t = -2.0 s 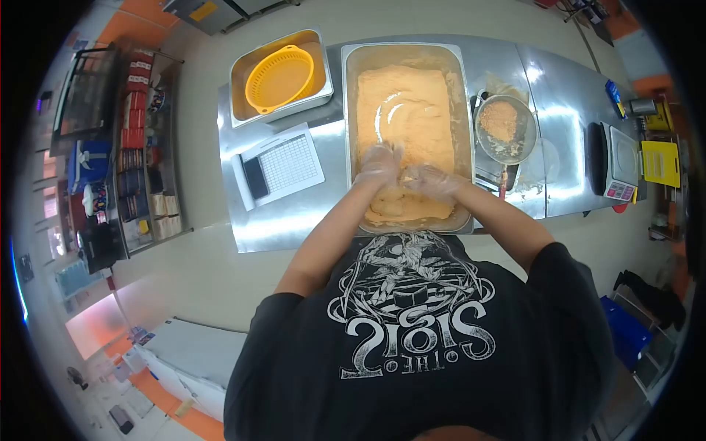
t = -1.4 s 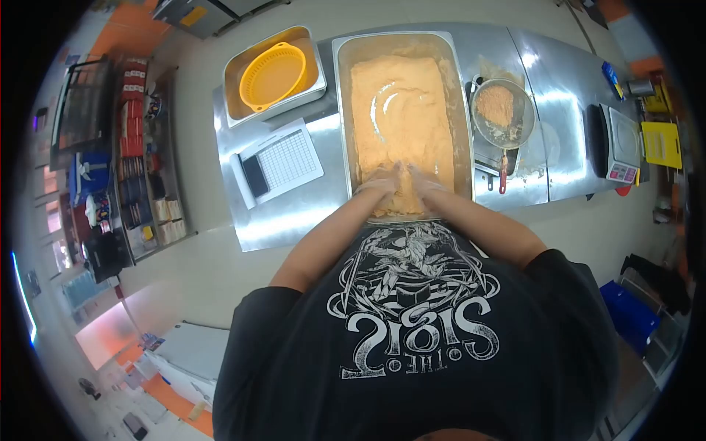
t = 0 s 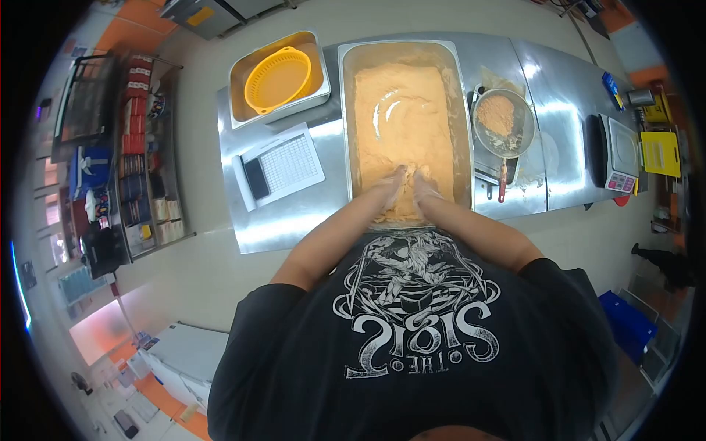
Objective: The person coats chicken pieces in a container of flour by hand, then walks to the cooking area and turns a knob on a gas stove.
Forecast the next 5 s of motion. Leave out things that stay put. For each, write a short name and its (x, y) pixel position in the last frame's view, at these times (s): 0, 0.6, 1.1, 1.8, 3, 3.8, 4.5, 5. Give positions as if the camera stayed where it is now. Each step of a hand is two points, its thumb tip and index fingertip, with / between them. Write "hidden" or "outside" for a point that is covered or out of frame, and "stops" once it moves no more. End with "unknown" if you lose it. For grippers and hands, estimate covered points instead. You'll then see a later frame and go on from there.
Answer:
left hand: (404, 165)/(395, 178) (404, 172)/(388, 166) (404, 148)/(390, 143) (403, 171)/(392, 177) (404, 175)/(397, 175) (391, 166)/(383, 178) (404, 157)/(385, 159) (395, 176)/(388, 187)
right hand: (419, 170)/(423, 182) (414, 160)/(421, 156) (403, 191)/(398, 173) (403, 168)/(413, 186) (416, 179)/(423, 172) (395, 172)/(401, 178) (421, 157)/(434, 159) (396, 180)/(412, 186)

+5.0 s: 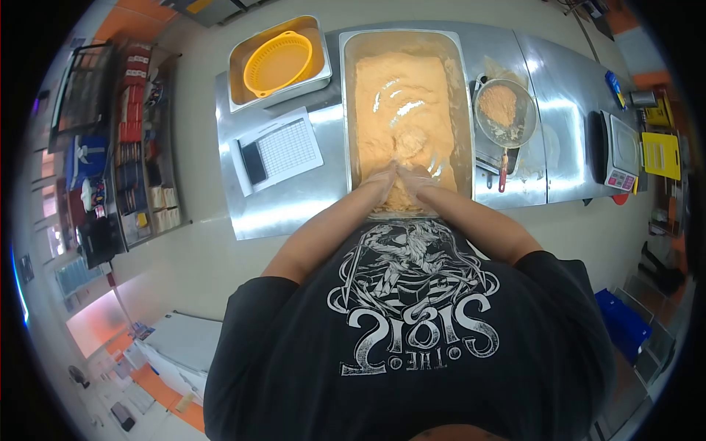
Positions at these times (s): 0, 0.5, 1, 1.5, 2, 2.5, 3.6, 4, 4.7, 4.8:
flour-coated chicken piece: hidden hidden hidden (408, 182) (408, 184) (407, 186) (392, 175) hidden hidden hidden
flour-coated chicken piece: hidden hidden hidden (431, 173) (431, 173) (431, 173) (405, 176) hidden hidden hidden
left hand: (394, 161)/(387, 173) (399, 173)/(382, 165) (394, 181)/(387, 171) (394, 173)/(390, 171) (395, 180)/(390, 174) (382, 164)/(381, 157) (399, 167)/(389, 167) (395, 143)/(383, 143) (393, 167)/(395, 165) (386, 168)/(388, 165)
right hand: (396, 166)/(412, 172) (417, 159)/(428, 151) (391, 152)/(399, 137) (408, 128)/(421, 116) (401, 166)/(393, 154) (420, 136)/(428, 119) (401, 158)/(404, 175) (411, 152)/(418, 155) (427, 187)/(430, 183) (430, 178)/(435, 174)

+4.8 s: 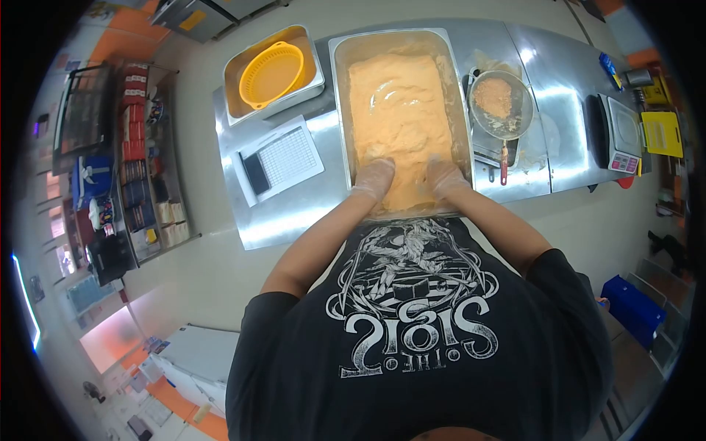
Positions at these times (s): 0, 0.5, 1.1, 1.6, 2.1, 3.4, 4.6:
flour-coated chicken piece: hidden hidden (397, 179) (385, 165) hidden hidden hidden
flour-coated chicken piece: hidden hidden (409, 177) (417, 159) hidden hidden hidden
left hand: (385, 170)/(387, 166) (390, 198)/(385, 187) (401, 165)/(394, 172) (401, 164)/(396, 157) (410, 186)/(386, 173) (399, 202)/(391, 194) (395, 194)/(386, 186)
right hand: (430, 176)/(434, 172) (402, 177)/(411, 177) (402, 159)/(418, 165) (414, 149)/(415, 149) (421, 187)/(425, 172) (410, 188)/(419, 170) (423, 180)/(433, 167)

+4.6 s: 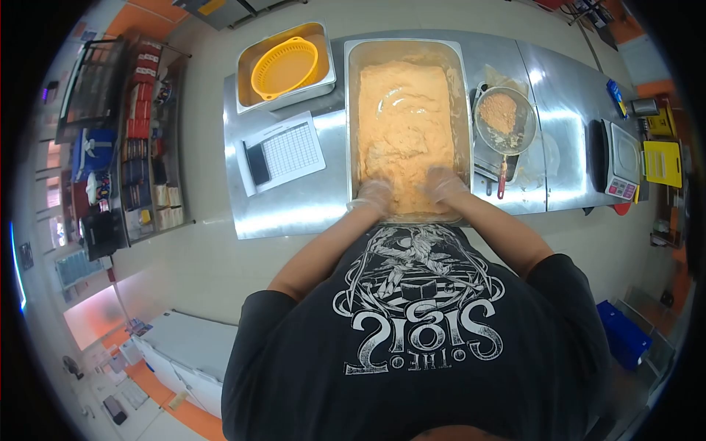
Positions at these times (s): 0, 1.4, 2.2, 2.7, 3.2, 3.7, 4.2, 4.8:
flour-coated chicken piece: hidden hidden hidden hidden (397, 191) (394, 168) hidden hidden
flour-coated chicken piece: hidden hidden hidden hidden (408, 191) (414, 166) hidden hidden
left hand: (393, 197)/(386, 189) (399, 195)/(395, 190) (391, 199)/(389, 192) (397, 199)/(390, 189) (393, 191)/(389, 181) (402, 184)/(395, 177) (390, 190)/(383, 184) (404, 166)/(406, 178)
right hand: (422, 186)/(433, 174) (398, 199)/(405, 191) (423, 209)/(425, 201) (408, 202)/(414, 192) (407, 196)/(407, 185) (405, 172)/(412, 169) (415, 186)/(429, 186) (402, 173)/(408, 182)

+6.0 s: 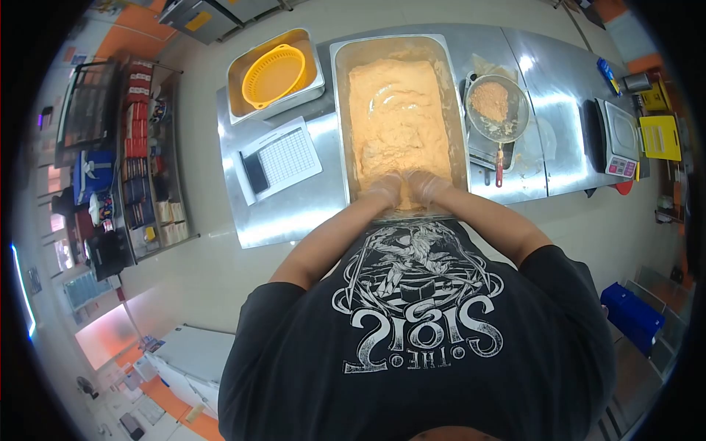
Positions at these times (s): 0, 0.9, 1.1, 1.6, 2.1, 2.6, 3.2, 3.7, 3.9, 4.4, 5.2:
flour-coated chicken piece: hidden (398, 195) (397, 192) (376, 171) (374, 157) (386, 107) (381, 101) (374, 102) stops
flour-coated chicken piece: hidden (409, 197) (412, 190) (430, 171) (433, 157) (409, 110) (410, 103) stops
flour-coated chicken piece: (374, 148) (374, 148) (374, 148) (374, 148) hidden hidden hidden hidden (372, 147) (380, 170) (400, 187)
flour-coated chicken piece: (406, 137) (406, 137) (406, 137) (406, 137) hidden hidden hidden hidden (410, 137) (417, 170) (412, 187)
left hand: (399, 193)/(392, 182) (400, 170)/(394, 176) (402, 175)/(392, 174) (385, 184)/(382, 175) (392, 163)/(380, 158) (389, 113)/(383, 107) (384, 98)/(376, 94) (378, 147)/(372, 138) (391, 161)/(376, 140) (389, 188)/(386, 175) (401, 161)/(391, 172)
right hand: (410, 191)/(413, 182) (399, 164)/(406, 175) (400, 165)/(410, 168) (427, 178)/(430, 172) (431, 165)/(436, 163) (414, 118)/(420, 119) (416, 94)/(422, 94) (427, 128)/(424, 121) (407, 143)/(401, 128) (417, 176)/(415, 172) (403, 167)/(413, 174)

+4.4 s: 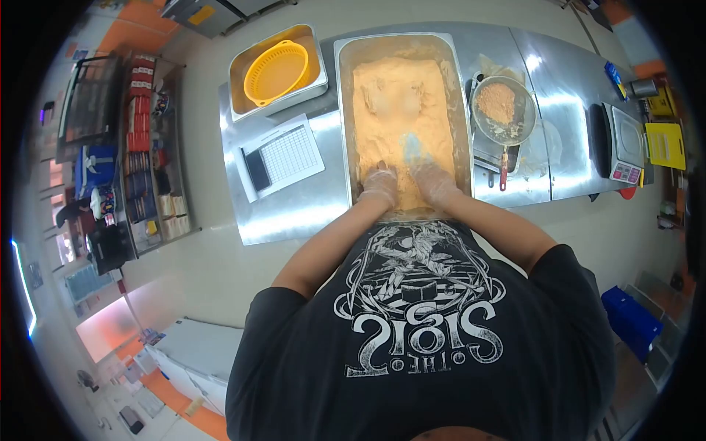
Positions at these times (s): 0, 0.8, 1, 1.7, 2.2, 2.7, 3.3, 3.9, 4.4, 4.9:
flour-coated chicken piece: (383, 171) (403, 187) (400, 182) (386, 170) (393, 174) (384, 176) (388, 176) (383, 173) (388, 171) (393, 169)
flour-coated chicken piece: (420, 171) (415, 187) (413, 183) (433, 164) (420, 170) (426, 175) (432, 173) (427, 168) (420, 169) (412, 170)
left hand: (391, 189)/(389, 176) (404, 161)/(394, 172) (407, 167)/(392, 172) (401, 184)/(390, 177) (396, 187)/(383, 170) (389, 190)/(382, 173) (397, 184)/(385, 172) (402, 179)/(385, 177) (408, 182)/(406, 175) (406, 170)/(392, 163)
right hand: (421, 178)/(418, 173) (406, 167)/(416, 175) (409, 167)/(421, 168) (424, 167)/(433, 163) (421, 177)/(430, 164) (420, 185)/(425, 171) (429, 178)/(432, 177) (421, 171)/(429, 164) (407, 169)/(414, 171) (412, 175)/(417, 168)

